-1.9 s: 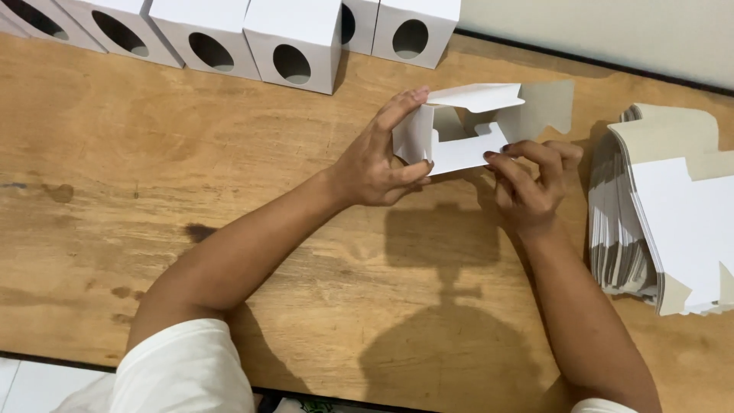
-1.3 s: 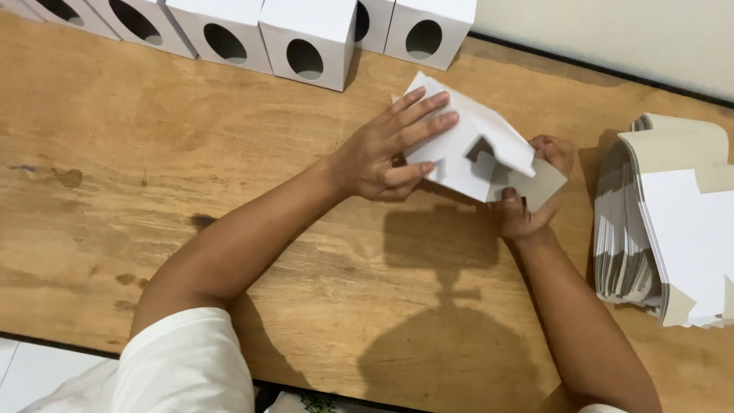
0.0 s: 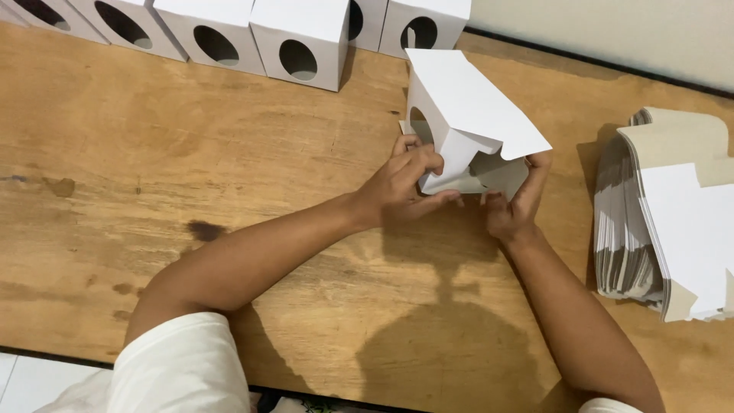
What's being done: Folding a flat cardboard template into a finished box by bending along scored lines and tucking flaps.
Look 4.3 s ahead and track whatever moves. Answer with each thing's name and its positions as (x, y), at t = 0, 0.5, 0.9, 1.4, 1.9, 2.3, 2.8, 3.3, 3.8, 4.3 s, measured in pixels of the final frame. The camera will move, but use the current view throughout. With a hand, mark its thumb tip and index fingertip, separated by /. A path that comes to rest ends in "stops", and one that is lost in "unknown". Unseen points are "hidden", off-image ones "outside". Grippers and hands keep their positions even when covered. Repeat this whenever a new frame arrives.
white cardboard box with oval window: (461, 119) (447, 108) (445, 113) (447, 115) (457, 123) (464, 129) (472, 126) (471, 132) (473, 127) (464, 145)
left hand: (458, 195)/(439, 175) (446, 164)/(434, 158) (449, 174)/(440, 169) (458, 196)/(453, 171) (459, 202)/(460, 182) (468, 201)/(465, 189) (477, 203)/(476, 204) (475, 208)/(471, 217) (478, 208)/(474, 209) (472, 224)/(491, 226)
right hand: (499, 190)/(520, 149) (477, 178)/(469, 164) (451, 176)/(461, 142) (457, 175)/(471, 143) (479, 181)/(482, 184) (470, 206)/(474, 201) (517, 171)/(507, 185) (514, 192)/(496, 202) (558, 160)/(532, 178) (543, 173)/(549, 160)

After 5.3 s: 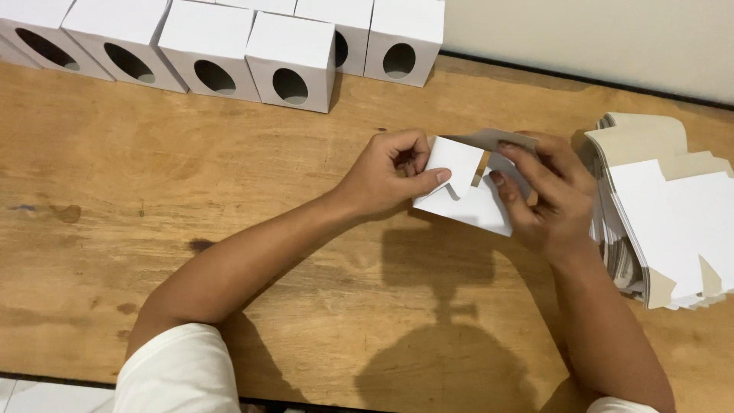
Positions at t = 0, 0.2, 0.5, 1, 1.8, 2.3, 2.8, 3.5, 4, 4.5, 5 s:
white cardboard box with oval window: (473, 184) (470, 176) (472, 162) (505, 143) (438, 124) (432, 129) stops
left hand: (447, 176)/(419, 174) (445, 178)/(410, 173) (432, 170)/(400, 171) (441, 158)/(415, 162) (431, 176)/(411, 153) (426, 175)/(406, 155) (428, 183)/(408, 163) (432, 186)/(412, 167) (434, 191)/(416, 168) stops
right hand: (503, 167)/(508, 149) (491, 179)/(478, 172) (465, 195)/(451, 195) (573, 151)/(600, 169) (475, 205)/(478, 174) (457, 194)/(462, 171) (458, 179)/(473, 171) (461, 171)/(480, 168) (469, 169)/(485, 169) stops

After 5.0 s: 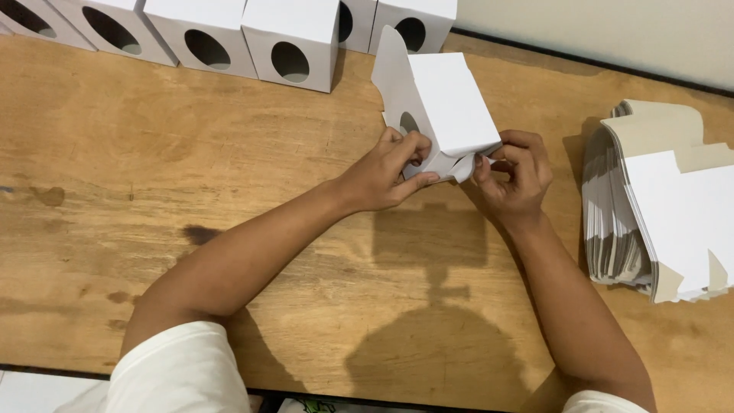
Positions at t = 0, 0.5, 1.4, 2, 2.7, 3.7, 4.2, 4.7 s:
left hand: (437, 179)/(427, 159) (440, 175)/(419, 150) (435, 166)/(410, 148) (421, 141)/(391, 147) (429, 164)/(433, 127) (435, 158)/(433, 148) (435, 157)/(436, 148) (436, 155)/(433, 155)
right hand: (480, 152)/(497, 154) (471, 154)/(492, 159) (473, 162)/(497, 129) (464, 156)/(474, 143) (453, 165)/(459, 144) (447, 157)/(452, 148) (461, 151)/(466, 142) (470, 148)/(473, 144)

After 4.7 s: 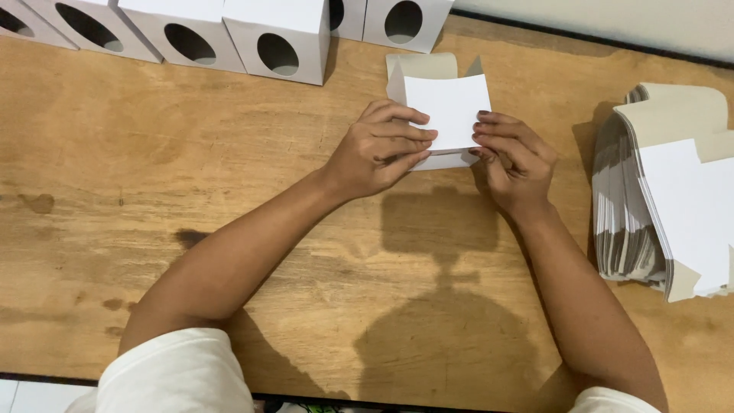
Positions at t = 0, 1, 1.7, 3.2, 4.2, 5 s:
white cardboard box with oval window: (443, 117) (443, 115) (428, 96) (431, 108) (443, 111) (460, 130)
left hand: (433, 152)/(430, 152) (422, 146)/(427, 146) (438, 167)/(411, 109) (445, 181)/(442, 130) (431, 148)/(416, 92) (477, 214)/(484, 156)
right hand: (471, 143)/(474, 138) (477, 146)/(478, 134) (466, 149)/(476, 133) (466, 150)/(472, 145) (466, 189)/(518, 104) (496, 179)/(510, 171)

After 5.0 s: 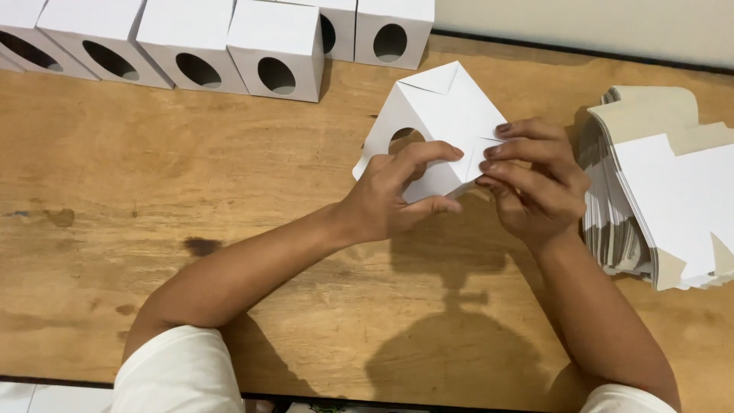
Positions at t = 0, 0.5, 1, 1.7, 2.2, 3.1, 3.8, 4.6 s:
white cardboard box with oval window: (436, 131) (439, 128) (439, 123) (406, 105) (436, 107) (445, 123) (429, 127) (431, 129)
left hand: (457, 207)/(458, 152) (453, 199)/(456, 160) (443, 184)/(431, 152) (446, 191)/(451, 185) (420, 176)/(418, 180) (420, 166)/(398, 131) (409, 146)/(400, 134) (433, 171)/(401, 131)
right hand: (472, 174)/(484, 166) (468, 184)/(469, 185) (494, 168)/(508, 131) (467, 199)/(482, 133) (471, 183)/(502, 91) (461, 162)/(466, 141) (447, 167)/(439, 149) (440, 166)/(438, 150)

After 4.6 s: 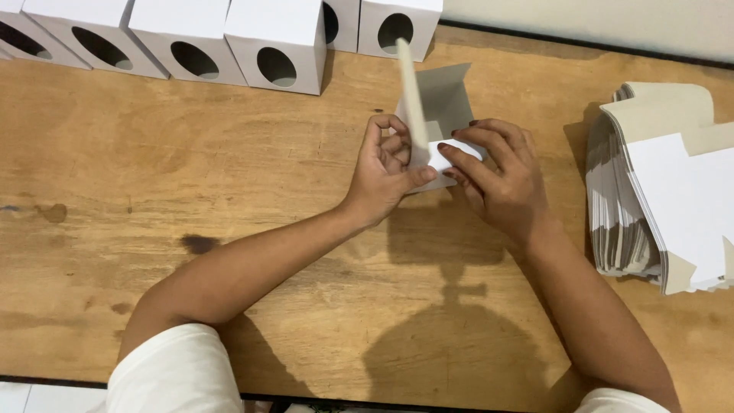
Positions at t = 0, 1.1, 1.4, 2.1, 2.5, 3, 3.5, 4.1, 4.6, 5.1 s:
white cardboard box with oval window: (438, 126) (433, 123) (435, 123) (439, 124) (459, 145) (452, 137) (447, 133) (444, 128) (451, 142) (437, 167)
left hand: (439, 170)/(406, 127) (431, 156)/(411, 136) (436, 158)/(414, 135) (449, 177)/(415, 132) (434, 173)/(423, 139) (435, 170)/(416, 135) (442, 178)/(416, 134) (441, 179)/(415, 138) (427, 158)/(424, 128) (402, 144)/(426, 135)
right hand: (446, 165)/(444, 148) (454, 158)/(451, 163) (454, 158)/(455, 163) (456, 159)/(466, 153) (445, 195)/(452, 156) (453, 176)/(456, 168) (457, 167)/(461, 165) (443, 166)/(436, 165) (469, 173)/(469, 146) (540, 161)/(478, 148)

